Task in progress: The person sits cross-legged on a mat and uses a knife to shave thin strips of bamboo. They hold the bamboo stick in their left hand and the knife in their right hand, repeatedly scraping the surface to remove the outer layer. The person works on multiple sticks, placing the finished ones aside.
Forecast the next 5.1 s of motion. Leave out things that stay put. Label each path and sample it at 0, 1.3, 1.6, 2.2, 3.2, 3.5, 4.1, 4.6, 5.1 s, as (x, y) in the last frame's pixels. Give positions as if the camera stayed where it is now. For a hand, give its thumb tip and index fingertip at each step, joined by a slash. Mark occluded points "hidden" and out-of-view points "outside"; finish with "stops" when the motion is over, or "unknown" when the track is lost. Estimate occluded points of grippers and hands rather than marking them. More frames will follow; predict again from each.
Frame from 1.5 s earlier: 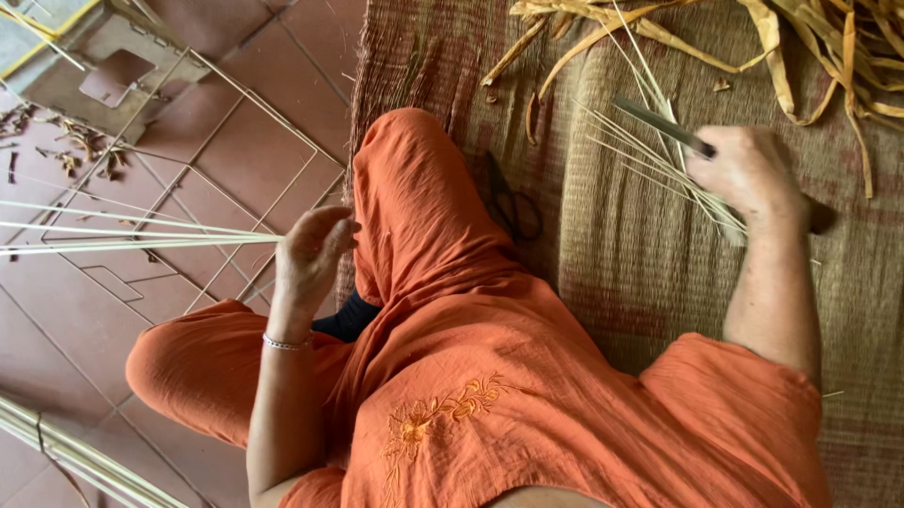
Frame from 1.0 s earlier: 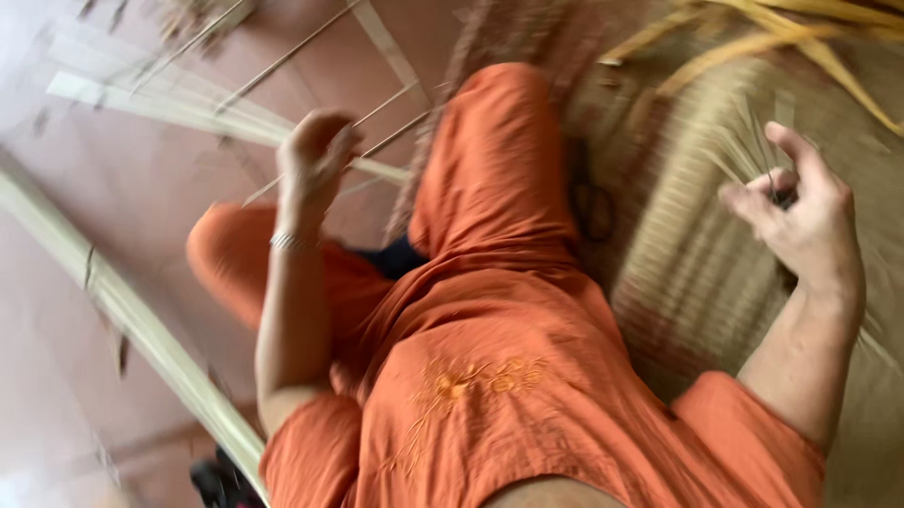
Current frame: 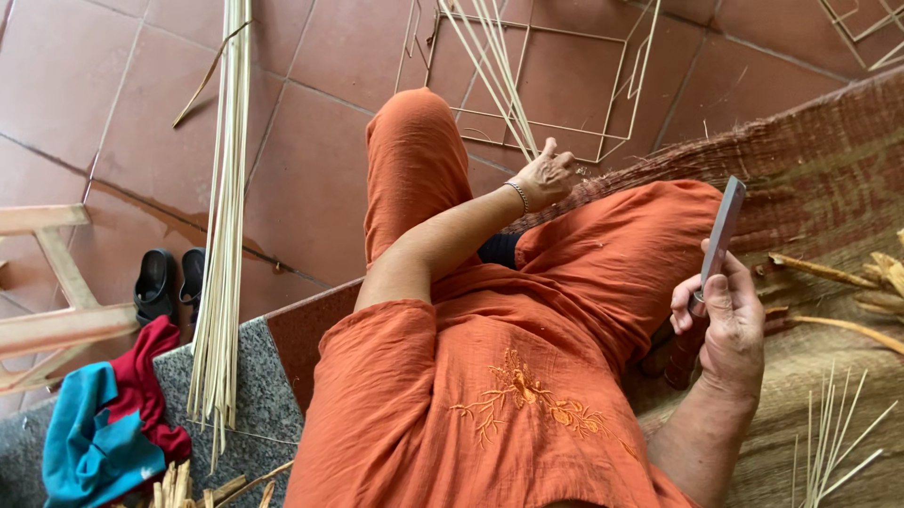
cleaver knife with wooden handle: (705, 282) (688, 250) (648, 259) (643, 281) (627, 274) (700, 295) (622, 257) (641, 276) (714, 256)
pale bamboo strip: (497, 78) (443, 114) (464, 162) (462, 158) (456, 153) (467, 173) (518, 215) (603, 248) (648, 232)
left hand: (557, 192)/(557, 186) (619, 192)/(622, 177) (604, 216)/(616, 196) (598, 246)/(605, 231) (600, 262)/(608, 249) (551, 227)/(558, 212) (587, 254)/(594, 247) (559, 233)/(563, 225) (527, 201)/(527, 191)
right hand: (718, 275)/(707, 244) (714, 262)/(676, 197) (682, 265)/(639, 207) (674, 297)/(626, 250) (648, 292)/(634, 239) (706, 315)/(638, 242) (642, 289)/(603, 257) (652, 289)/(605, 247) (733, 282)/(685, 226)

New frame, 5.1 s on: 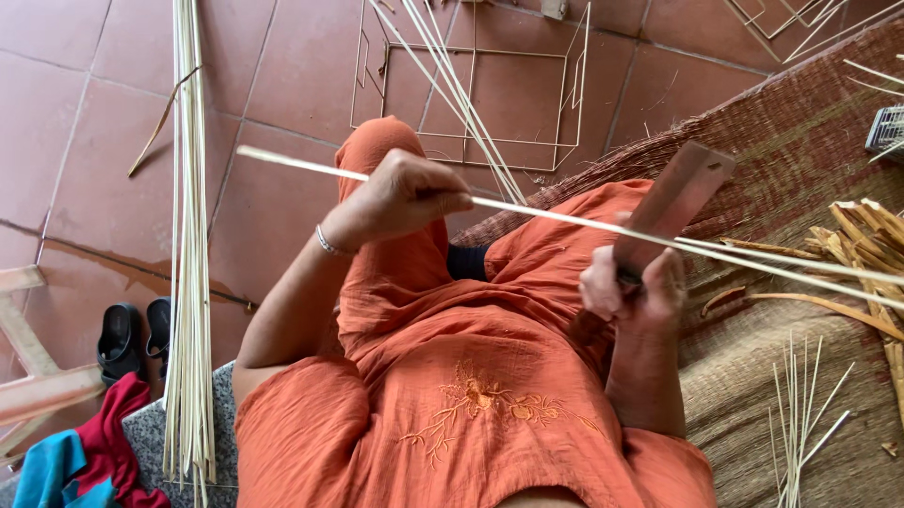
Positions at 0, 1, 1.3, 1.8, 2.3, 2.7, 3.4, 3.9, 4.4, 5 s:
cleaver knife with wooden handle: (647, 237) (668, 133) (536, 91) (572, 103) (704, 60) (882, 63) (763, 170) (643, 186) (568, 216) (563, 229)
pale bamboo strip: (586, 223) (798, 108) (483, 123) (493, 147) (469, 210) (433, 243) (454, 181) (375, 183) (379, 211) (394, 190)
left hand: (473, 207)/(473, 197) (569, 243)/(569, 227) (492, 160)/(474, 108) (463, 176)/(459, 177) (410, 240)/(412, 239) (394, 266)/(394, 260) (372, 213)/(376, 206) (371, 177)/(375, 155) (514, 195)/(506, 186) (519, 206)/(516, 198)
right hand: (666, 259)/(618, 213) (669, 58)/(652, 70) (528, 106)/(553, 64) (558, 113)/(597, 74) (694, 57)/(738, 36) (862, 66)/(890, 44) (799, 161)/(771, 123) (679, 174)/(627, 140) (602, 209)/(537, 184) (597, 225)/(539, 234)

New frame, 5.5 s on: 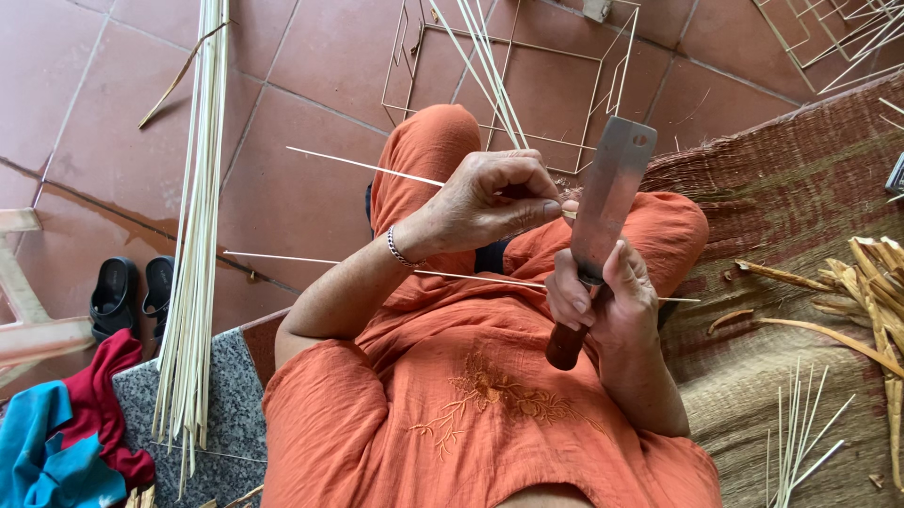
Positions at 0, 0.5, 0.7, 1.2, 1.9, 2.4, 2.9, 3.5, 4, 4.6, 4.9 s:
pale bamboo strip: (435, 182) (442, 185) (439, 184) (439, 184) (437, 192) (444, 181) (447, 178) (457, 192) (456, 195) (464, 201) (480, 206)
right hand: (628, 248)/(569, 218) (632, 247)/(571, 208) (629, 249)/(573, 209) (620, 249)/(572, 212) (604, 238)/(577, 212) (628, 235)/(572, 224) stops

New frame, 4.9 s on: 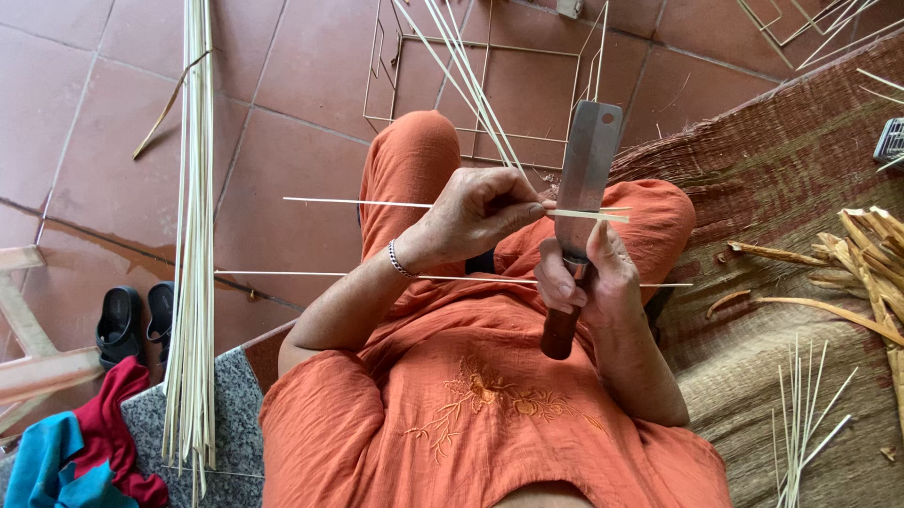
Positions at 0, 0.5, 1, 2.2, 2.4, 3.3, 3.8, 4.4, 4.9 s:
cleaver knife with wooden handle: (578, 231) (589, 221) (580, 223) (585, 219) (579, 221) (502, 427) (586, 399) (649, 224) (664, 168)
pale bamboo strip: (456, 207) (462, 203) (455, 200) (473, 201) (480, 205) (451, 331) (472, 309) (514, 257) (514, 212)
left hand: (545, 210)/(532, 210) (539, 206)/(533, 200) (545, 202)/(531, 202) (537, 202)/(527, 202) (538, 205)/(528, 203) (476, 360)/(480, 360) (499, 323)/(499, 308) (519, 267)/(510, 253) (489, 207)/(474, 202)
right hand: (610, 221)/(551, 221) (613, 212)/(562, 211) (612, 213)/(561, 220) (618, 210)/(558, 208) (609, 215)/(556, 205) (570, 432)/(508, 400) (657, 401)/(558, 375) (689, 207)/(615, 201) (708, 151)/(648, 158)

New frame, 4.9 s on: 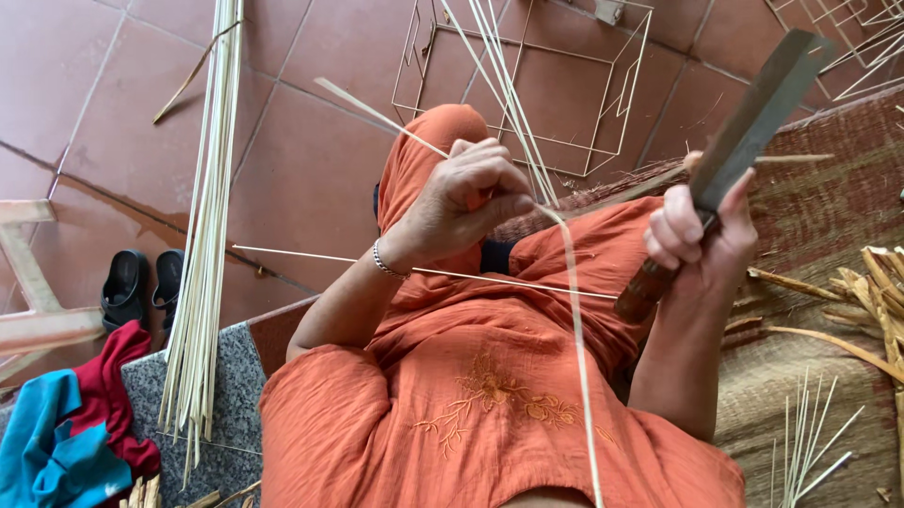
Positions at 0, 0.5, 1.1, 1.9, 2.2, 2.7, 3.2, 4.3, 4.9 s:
cleaver knife with wooden handle: (710, 190) (685, 249) (633, 181) (659, 153) (626, 148) (632, 146) (643, 130) (604, 434) (744, 334)
pale bamboo strip: (554, 216) (554, 186) (558, 167) (533, 127) (586, 105) (589, 113) (584, 94) (559, 429) (601, 323)
left hand: (534, 208)/(518, 201) (548, 190)/(531, 185) (553, 161)/(549, 162) (527, 122)/(523, 114) (577, 103)/(565, 98) (584, 115)/(586, 111) (571, 93)/(570, 87) (529, 400)/(557, 391) (580, 298)/(571, 260)
right hand: (759, 179)/(695, 179) (709, 234)/(643, 181) (672, 163)/(620, 150) (699, 127)/(658, 111) (663, 131)/(615, 107) (666, 118)/(620, 110) (679, 102)/(635, 91) (648, 424)/(590, 409) (757, 337)/(681, 328)

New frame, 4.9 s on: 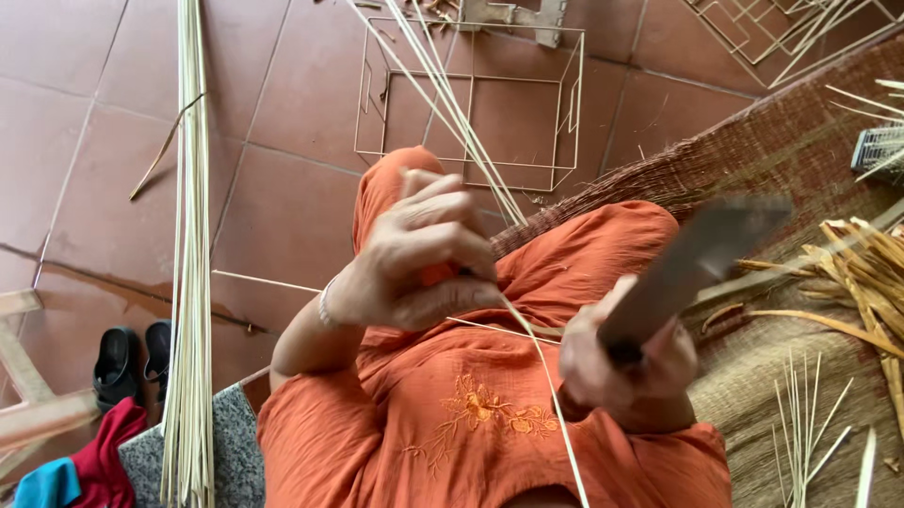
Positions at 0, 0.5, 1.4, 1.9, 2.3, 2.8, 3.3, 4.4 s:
cleaver knife with wooden handle: (650, 310) (669, 219) (657, 155) (651, 163) (621, 184) (608, 202) (587, 213) (577, 202)
pale bamboo strip: (525, 325) (555, 264) (557, 170) (609, 133) (673, 139) (648, 121) (637, 121) (632, 131)
left hand: (501, 306)/(485, 274) (493, 242)/(476, 226) (467, 254)/(462, 249) (442, 179)/(447, 180) (509, 180)/(511, 182) (518, 184)/(523, 188) (529, 200)/(537, 204) (496, 218)/(497, 219)
right hand: (664, 311)/(595, 316) (698, 215)/(636, 201) (691, 141)/(646, 124) (689, 147)/(640, 134) (653, 164)/(616, 162) (632, 192)/(590, 176) (611, 212)/(570, 194) (581, 193)/(569, 169)

